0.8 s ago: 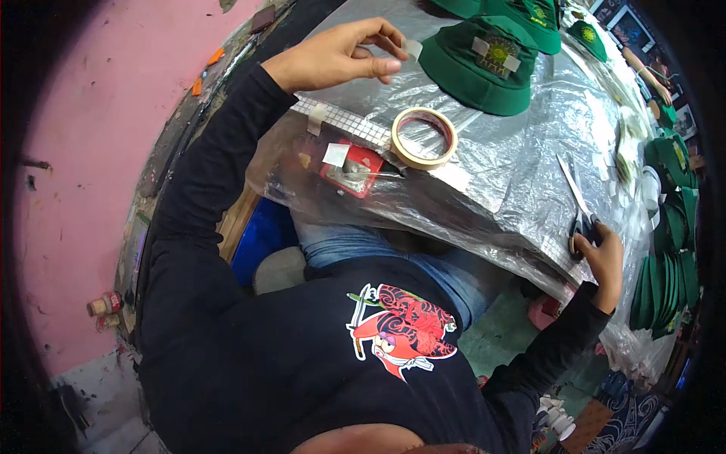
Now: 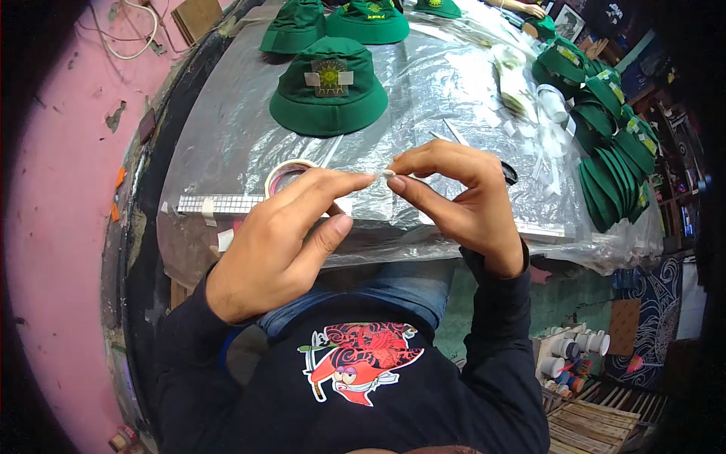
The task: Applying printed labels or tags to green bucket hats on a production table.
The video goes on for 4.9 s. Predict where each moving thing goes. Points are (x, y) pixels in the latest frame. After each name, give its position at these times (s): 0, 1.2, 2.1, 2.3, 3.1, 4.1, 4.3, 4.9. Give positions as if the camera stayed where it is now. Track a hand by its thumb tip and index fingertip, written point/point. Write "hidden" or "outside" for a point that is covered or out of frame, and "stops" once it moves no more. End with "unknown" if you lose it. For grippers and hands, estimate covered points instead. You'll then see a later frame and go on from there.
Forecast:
small piece of masking tape: (383, 175) (501, 84) hidden hidden hidden (389, 139) (431, 152) (411, 200)
clear label with yellow lettering: hidden hidden hidden hidden hidden (399, 201) (383, 200) (372, 209)
left hand: (346, 221)/(368, 178) (195, 375)/(488, 339) (417, 306)/(416, 303) (416, 301)/(412, 298) (413, 292)/(410, 291) (424, 212)/(405, 165) (398, 199)/(405, 187) (385, 205)/(396, 194)
right hand: (397, 183)/(398, 167) (501, 98)/(503, 86) (469, 72)/(473, 49) (470, 70)/(471, 50) (464, 62)/(460, 46) (424, 198)/(394, 127) (424, 174)/(427, 147) (401, 212)/(422, 207)

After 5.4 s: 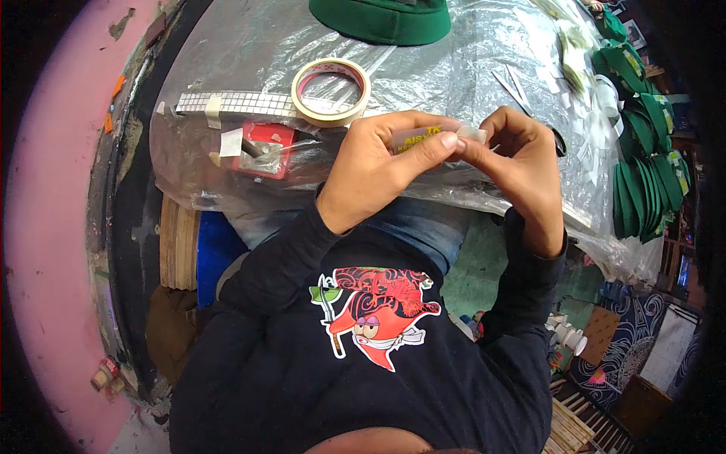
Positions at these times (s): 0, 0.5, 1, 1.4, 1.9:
small piece of masking tape: (471, 135) (456, 132) (436, 149) (424, 151) (452, 145)
clear label with yellow lettering: (422, 138) (407, 129) (397, 143) (374, 154) (403, 147)
left hand: (449, 139)/(456, 129) (441, 124)/(443, 122) (419, 152)/(400, 111) (406, 157)/(387, 119) (195, 121)/(209, 118)
right hand: (454, 144)/(477, 146) (447, 151)/(459, 114) (450, 144)/(453, 104) (418, 167)/(413, 135) (429, 151)/(438, 132)

